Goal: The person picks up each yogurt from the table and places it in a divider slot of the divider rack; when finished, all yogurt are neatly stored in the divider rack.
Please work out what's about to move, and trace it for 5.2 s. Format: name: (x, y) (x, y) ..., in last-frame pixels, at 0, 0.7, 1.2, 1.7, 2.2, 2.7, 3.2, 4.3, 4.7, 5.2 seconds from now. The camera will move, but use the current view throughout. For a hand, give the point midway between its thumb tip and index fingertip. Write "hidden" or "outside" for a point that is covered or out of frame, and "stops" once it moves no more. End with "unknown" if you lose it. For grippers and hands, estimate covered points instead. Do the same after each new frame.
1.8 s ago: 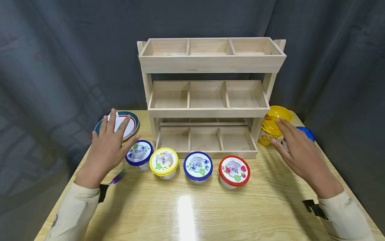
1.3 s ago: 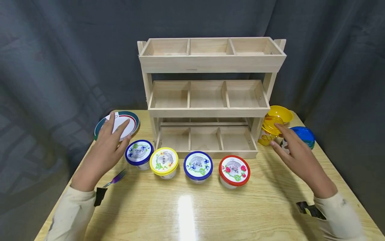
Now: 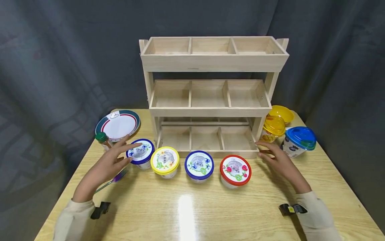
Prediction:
yogurt cup with blue-rimmed lid: (141, 153) (141, 153) (141, 153) (142, 153) (141, 153) (140, 151) (133, 144) (136, 126) (139, 117) (144, 103)
left hand: (136, 153) (139, 160) (139, 160) (139, 160) (139, 160) (137, 159) (130, 152) (132, 138) (134, 129) (139, 114)

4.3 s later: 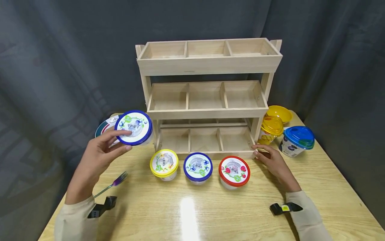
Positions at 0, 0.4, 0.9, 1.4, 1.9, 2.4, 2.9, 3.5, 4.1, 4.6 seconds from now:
yogurt cup with blue-rimmed lid: (134, 129) (136, 120) (141, 106) (145, 97) (150, 92) (155, 92) (156, 93) (158, 94) (161, 96) (160, 96)
left hand: (130, 141) (132, 132) (137, 117) (141, 106) (147, 101) (153, 101) (155, 101) (156, 101) (154, 101) (150, 103)

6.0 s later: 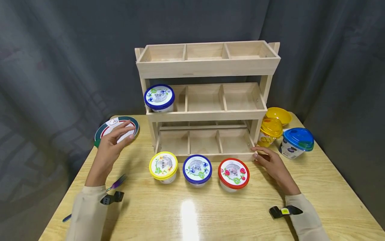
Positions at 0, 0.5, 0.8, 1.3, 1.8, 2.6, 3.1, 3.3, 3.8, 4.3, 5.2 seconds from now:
yogurt cup with yellow-rimmed lid: (164, 167) (164, 167) (164, 167) (164, 167) (164, 167) (165, 168) (164, 166) (163, 165) (160, 159) (163, 150) (172, 133)
left hand: (134, 132) (145, 151) (150, 159) (154, 170) (157, 176) (158, 176) (156, 174) (155, 173) (153, 168) (154, 161) (163, 143)

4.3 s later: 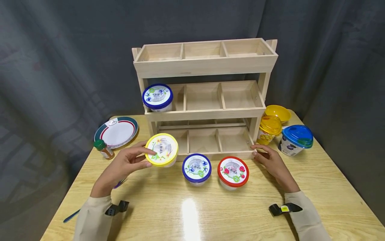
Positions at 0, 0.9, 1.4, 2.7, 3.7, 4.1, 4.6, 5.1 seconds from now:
yogurt cup with yellow-rimmed lid: (162, 150) (170, 132) (175, 122) (192, 97) (198, 93) (199, 93) (200, 94) (202, 96)
left hand: (154, 160) (161, 143) (167, 133) (184, 109) (192, 104) (195, 103) (196, 101) (200, 101)

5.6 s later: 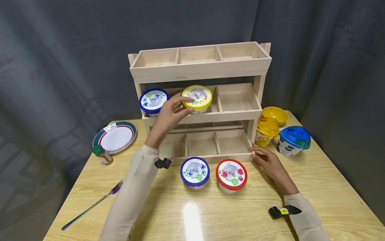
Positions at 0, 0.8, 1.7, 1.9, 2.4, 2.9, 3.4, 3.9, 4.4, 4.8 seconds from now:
left hand: (195, 104) (189, 105) (167, 137) (156, 142) (152, 152) (153, 157) (156, 160) stops
right hand: (254, 153) (254, 153) (256, 151) (256, 152) (259, 150) (260, 150) (270, 144) (289, 135) (306, 133) (316, 134)

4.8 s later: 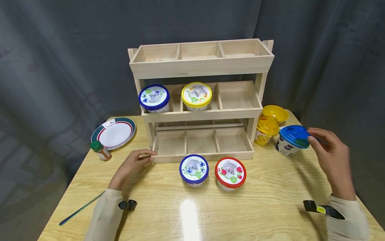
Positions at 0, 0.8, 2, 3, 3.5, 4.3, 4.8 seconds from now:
yogurt cup with translucent blue domed lid: (294, 141) (294, 141) (294, 141) (293, 140) (294, 139) (302, 127) (302, 118)
right hand: (316, 133) (319, 139) (312, 140) (306, 140) (308, 139) (320, 131) (320, 124)

